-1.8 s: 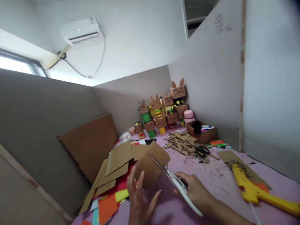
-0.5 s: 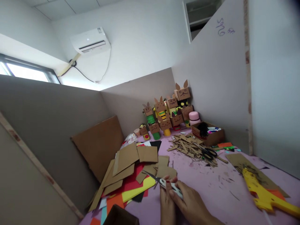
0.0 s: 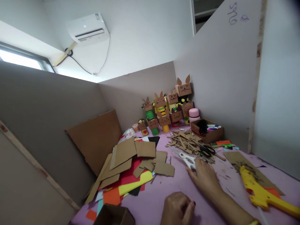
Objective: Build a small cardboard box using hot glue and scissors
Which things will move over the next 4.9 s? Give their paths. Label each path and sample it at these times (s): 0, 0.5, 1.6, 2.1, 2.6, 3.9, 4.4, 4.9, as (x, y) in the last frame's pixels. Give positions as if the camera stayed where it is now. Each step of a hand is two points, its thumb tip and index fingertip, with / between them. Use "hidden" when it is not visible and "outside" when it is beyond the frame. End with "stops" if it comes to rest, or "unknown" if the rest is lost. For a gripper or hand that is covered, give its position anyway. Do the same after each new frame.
white-handled scissors: (187, 159) (188, 166) (191, 165) stops
small open cardboard box: (114, 217) (114, 217) outside (158, 224) (176, 201) hidden (170, 195) (173, 196)
larger cut cardboard piece: (164, 169) (167, 172) (146, 170) stops
left hand: (192, 201)/(196, 213) (172, 190)/(172, 178) outside/(130, 205) outside (160, 211)/(145, 180) unknown
right hand: (190, 166)/(193, 166) (189, 168)/(190, 165) (186, 175)/(184, 175) (181, 178)/(178, 180) (184, 183)/(177, 166) unknown

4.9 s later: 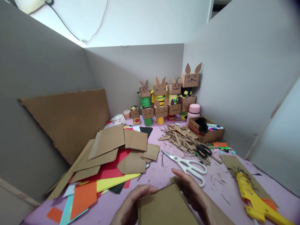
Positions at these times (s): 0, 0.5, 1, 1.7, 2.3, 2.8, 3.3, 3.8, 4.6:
small open cardboard box: (165, 207) (172, 209) (172, 190) (168, 187) (162, 205) (159, 212) (154, 205) (151, 193) (163, 174)
left hand: (138, 208)/(150, 189) outside/(145, 170) (163, 222)/(155, 173) (139, 203)/(135, 166) (141, 200)/(135, 169) (143, 191)/(145, 171) (137, 186)/(150, 187) (136, 189)/(145, 186) (147, 190)/(158, 190)
right hand: (174, 175)/(164, 177) (193, 202)/(180, 160) (187, 169)/(173, 177) (187, 176)/(178, 164) (179, 197)/(168, 171) (177, 206)/(163, 174) (184, 176)/(168, 169) (173, 219)/(164, 172) (170, 198)/(179, 155)

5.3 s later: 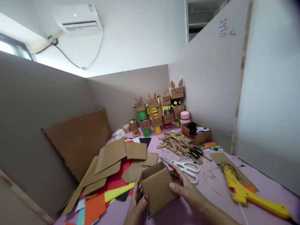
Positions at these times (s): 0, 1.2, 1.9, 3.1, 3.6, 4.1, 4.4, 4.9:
small open cardboard box: (158, 188) (158, 188) (178, 209) (175, 200) (163, 196) (170, 199) (171, 197) (169, 194)
left hand: (144, 195)/(142, 173) (154, 212)/(142, 171) (171, 209)/(161, 177) unknown
right hand: (172, 183)/(168, 164) (171, 211)/(165, 164) (181, 163)/(169, 166) (183, 170)/(172, 166) (173, 172)/(164, 172) unknown

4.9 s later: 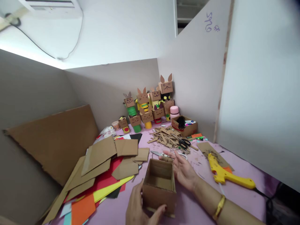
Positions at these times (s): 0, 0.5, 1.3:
left hand: (159, 202)/(146, 182) (147, 192)/(143, 185) (134, 190)/(137, 188)
right hand: (172, 150)/(165, 152) (168, 158)/(165, 153) (169, 160)/(160, 157)

